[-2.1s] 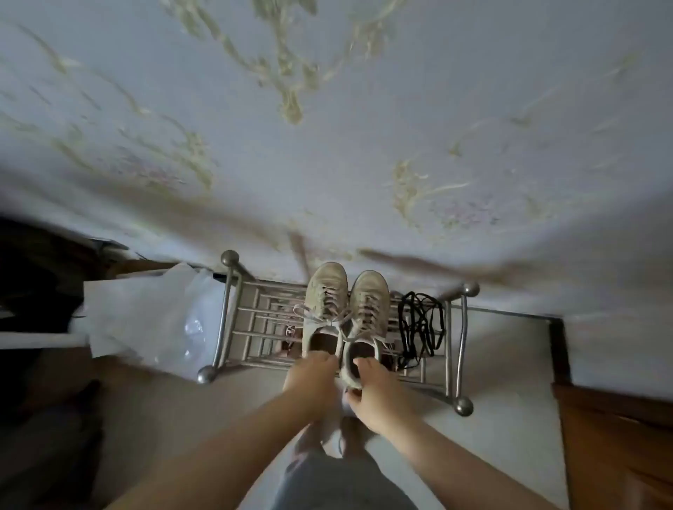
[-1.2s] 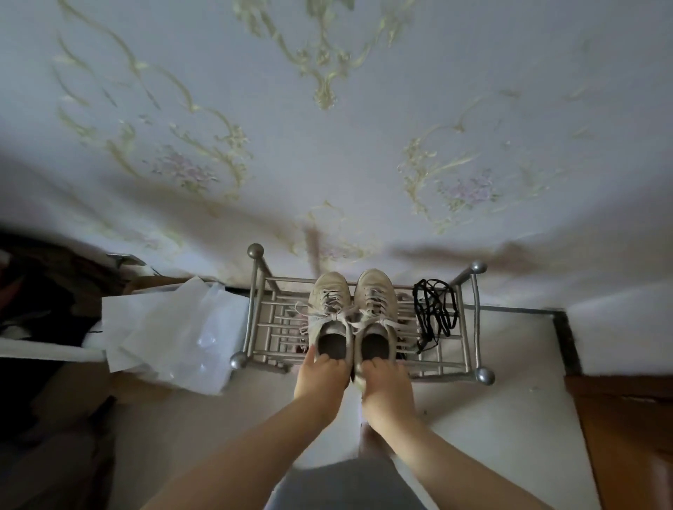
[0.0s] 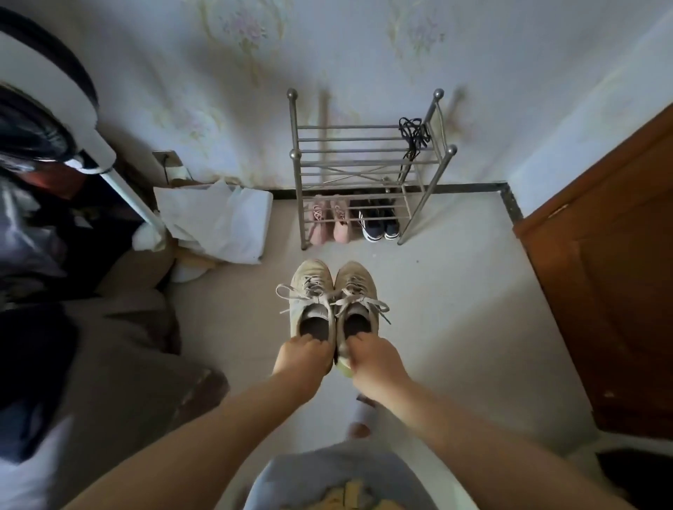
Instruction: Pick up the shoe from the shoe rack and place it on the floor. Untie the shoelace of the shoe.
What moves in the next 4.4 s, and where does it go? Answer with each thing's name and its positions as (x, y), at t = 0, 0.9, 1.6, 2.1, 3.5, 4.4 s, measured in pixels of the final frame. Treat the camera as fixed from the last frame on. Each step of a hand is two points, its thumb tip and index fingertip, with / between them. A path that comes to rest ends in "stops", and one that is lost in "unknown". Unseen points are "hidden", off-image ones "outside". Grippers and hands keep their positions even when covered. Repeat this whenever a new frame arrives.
off-white sneaker: (312, 311) outside outside (289, 490) stops
off-white sneaker: (356, 311) outside outside (320, 480) (337, 470) (337, 470)
white shoelace: (311, 297) outside outside (286, 493) (290, 481) (291, 479)
left hand: (313, 354)/(325, 347) outside outside outside (281, 497)/(280, 497) (290, 497)/(286, 483)
right hand: (356, 355)/(352, 348) outside outside outside (304, 483)/(302, 479) (294, 493)/(294, 488)

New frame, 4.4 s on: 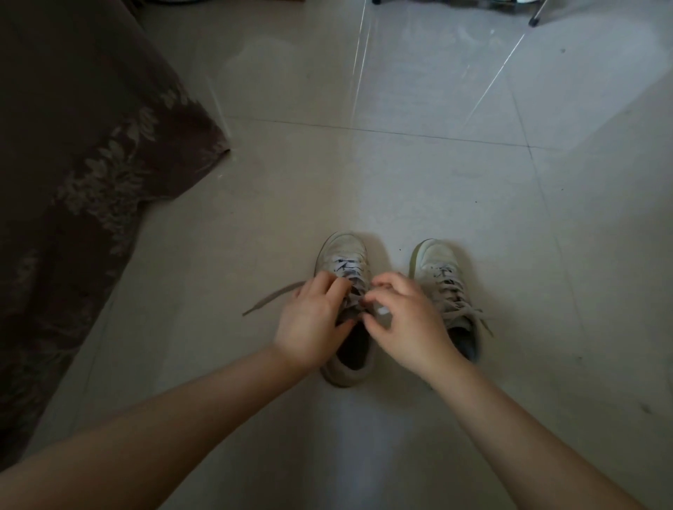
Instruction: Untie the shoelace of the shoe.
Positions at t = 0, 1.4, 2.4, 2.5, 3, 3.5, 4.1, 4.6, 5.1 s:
off-white sneaker: (345, 309) (356, 340) (353, 335) (352, 335) (344, 338) (343, 341) (345, 344) (347, 340) (345, 337)
white shoelace: (353, 294) (365, 311) (369, 319) (365, 318) (346, 316) (346, 325) (350, 330) (357, 323) (355, 324)
left hand: (351, 327)/(343, 297) (368, 311)/(360, 316) (357, 353)/(345, 332) (347, 353)/(340, 335) (338, 351)/(335, 340) (346, 345)/(324, 328) (343, 348)/(326, 332) (344, 345)/(328, 332) (340, 339)/(326, 331)
right hand: (363, 316)/(364, 305) (373, 329)/(376, 333) (416, 322)/(418, 316) (405, 314)/(408, 307) (353, 327)/(339, 315) (339, 326)/(341, 327) (338, 330)/(347, 326) (354, 308)/(363, 318) (366, 290)/(360, 309)

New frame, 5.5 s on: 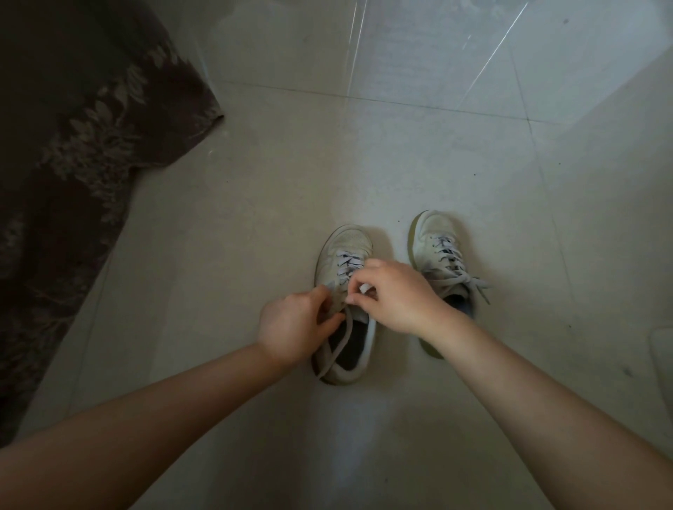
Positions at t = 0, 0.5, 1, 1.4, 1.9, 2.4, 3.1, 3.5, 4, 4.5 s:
white shoelace: (349, 290) (353, 288) (346, 283) (355, 280) (364, 301) (355, 292) (356, 290) (361, 286) (370, 282) (369, 287)
left hand: (344, 307)/(326, 299) (347, 306)/(329, 298) (347, 306)/(329, 297) (342, 306)/(327, 303) (351, 311)/(349, 300) (370, 314)/(359, 322) (372, 314)/(361, 323) (368, 315)/(360, 329) (370, 315)/(361, 326) (376, 316)/(364, 323)
right hand: (343, 295)/(350, 296) (347, 266)/(345, 255) (336, 277)/(338, 280) (378, 245)/(393, 212) (367, 308)/(369, 305) (364, 293)/(366, 300) (362, 306)/(363, 302) (365, 282)/(368, 284) (392, 266)/(388, 268) (373, 295)/(375, 302)

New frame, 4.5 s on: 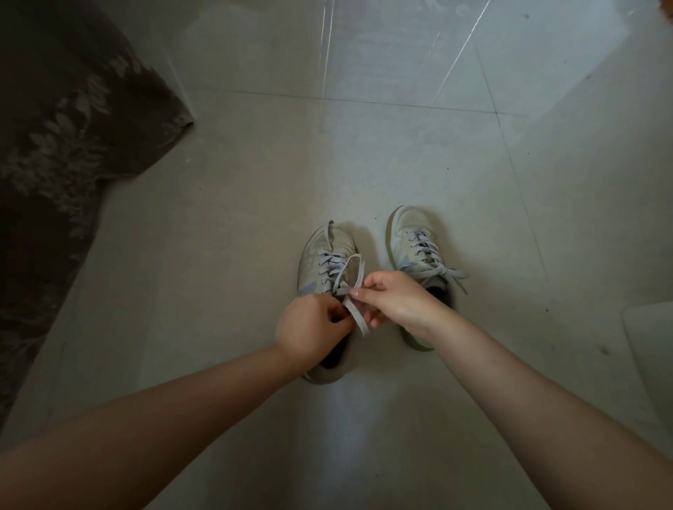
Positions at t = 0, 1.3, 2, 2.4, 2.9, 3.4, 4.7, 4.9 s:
off-white sneaker: (328, 301) (335, 298) (327, 305) (323, 309) (320, 314) (318, 315) (323, 318) (326, 317)
white shoelace: (347, 285) (348, 280) (343, 281) (341, 291) (336, 296) (313, 292) (332, 289) (327, 293)
left hand: (355, 313)/(345, 321) (339, 306)/(325, 264) (312, 314)/(311, 284) (310, 316)/(309, 289) (314, 318)/(311, 295) (310, 318)/(299, 315) (317, 319)/(301, 321) (321, 318)/(303, 320)
right hand: (351, 292)/(354, 299) (362, 284)/(359, 284) (385, 276)/(380, 275) (359, 308)/(354, 306) (374, 319)/(391, 331) (308, 299)/(309, 290) (332, 262)/(330, 277) (319, 295)/(336, 297)

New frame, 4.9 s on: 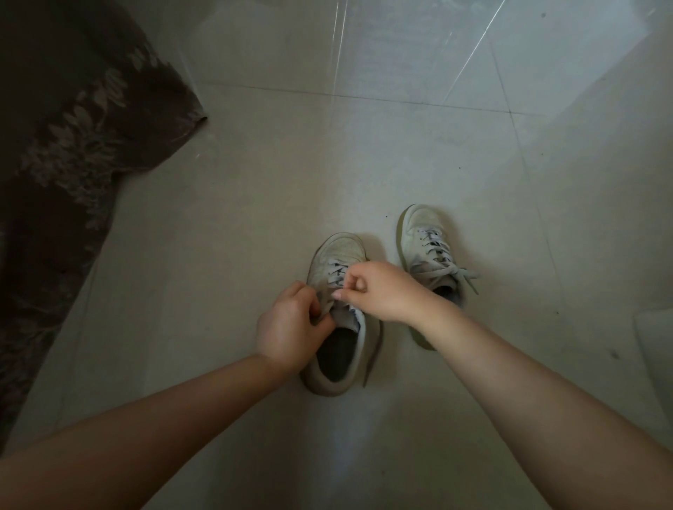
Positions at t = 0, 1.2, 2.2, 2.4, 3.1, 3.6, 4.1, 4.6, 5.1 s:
white shoelace: (339, 289) (333, 293) (351, 281) (353, 288) (352, 282) (359, 281) (358, 280) (352, 278) (360, 274)
left hand: (331, 314)/(314, 316) (329, 313)/(314, 317) (329, 312)/(337, 303) (357, 312)/(343, 313) (357, 317)/(347, 329) (361, 315)/(352, 323) (360, 316)/(350, 323) (358, 315)/(350, 323) (357, 309)/(347, 321)
right hand: (331, 291)/(347, 294) (341, 297)/(334, 297) (376, 277)/(372, 278) (370, 303)/(365, 301) (367, 294)/(369, 275) (374, 273)/(381, 276) (375, 267)/(384, 275) (351, 290)/(362, 294) (399, 239)/(395, 245)

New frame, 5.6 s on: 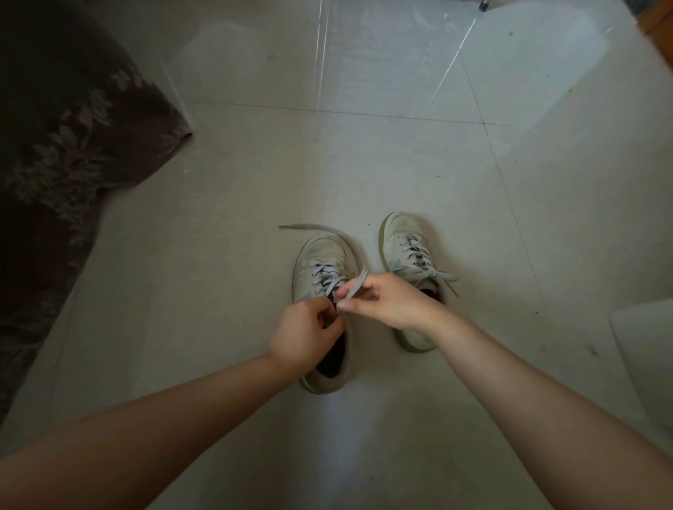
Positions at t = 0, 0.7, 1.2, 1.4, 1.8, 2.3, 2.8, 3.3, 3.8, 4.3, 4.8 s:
off-white sneaker: (322, 312) (320, 315) (320, 317) (321, 316) (320, 317) (322, 325) stops
white shoelace: (340, 287) (337, 286) (336, 289) (336, 291) (325, 287) (327, 294) (325, 292) (324, 291) (329, 281) (315, 298) (332, 281)
left hand: (343, 313)/(332, 325) (342, 319)/(330, 328) (339, 311)/(323, 319) (320, 296)/(316, 277) (317, 288)/(319, 289) (310, 317)/(305, 311) (311, 312)/(305, 309) (317, 313)/(310, 312) (317, 314)/(306, 315) (324, 314)/(309, 311) (318, 319)/(307, 321)
right hand: (335, 304)/(334, 296) (336, 298)/(343, 294) (371, 283)/(370, 290) (367, 344)/(392, 345) (322, 288)/(320, 283) (326, 286)/(323, 288) (322, 269)/(324, 283) (322, 260)/(319, 274) (345, 235)/(337, 250) (305, 286)/(297, 287) (339, 240)/(332, 242)

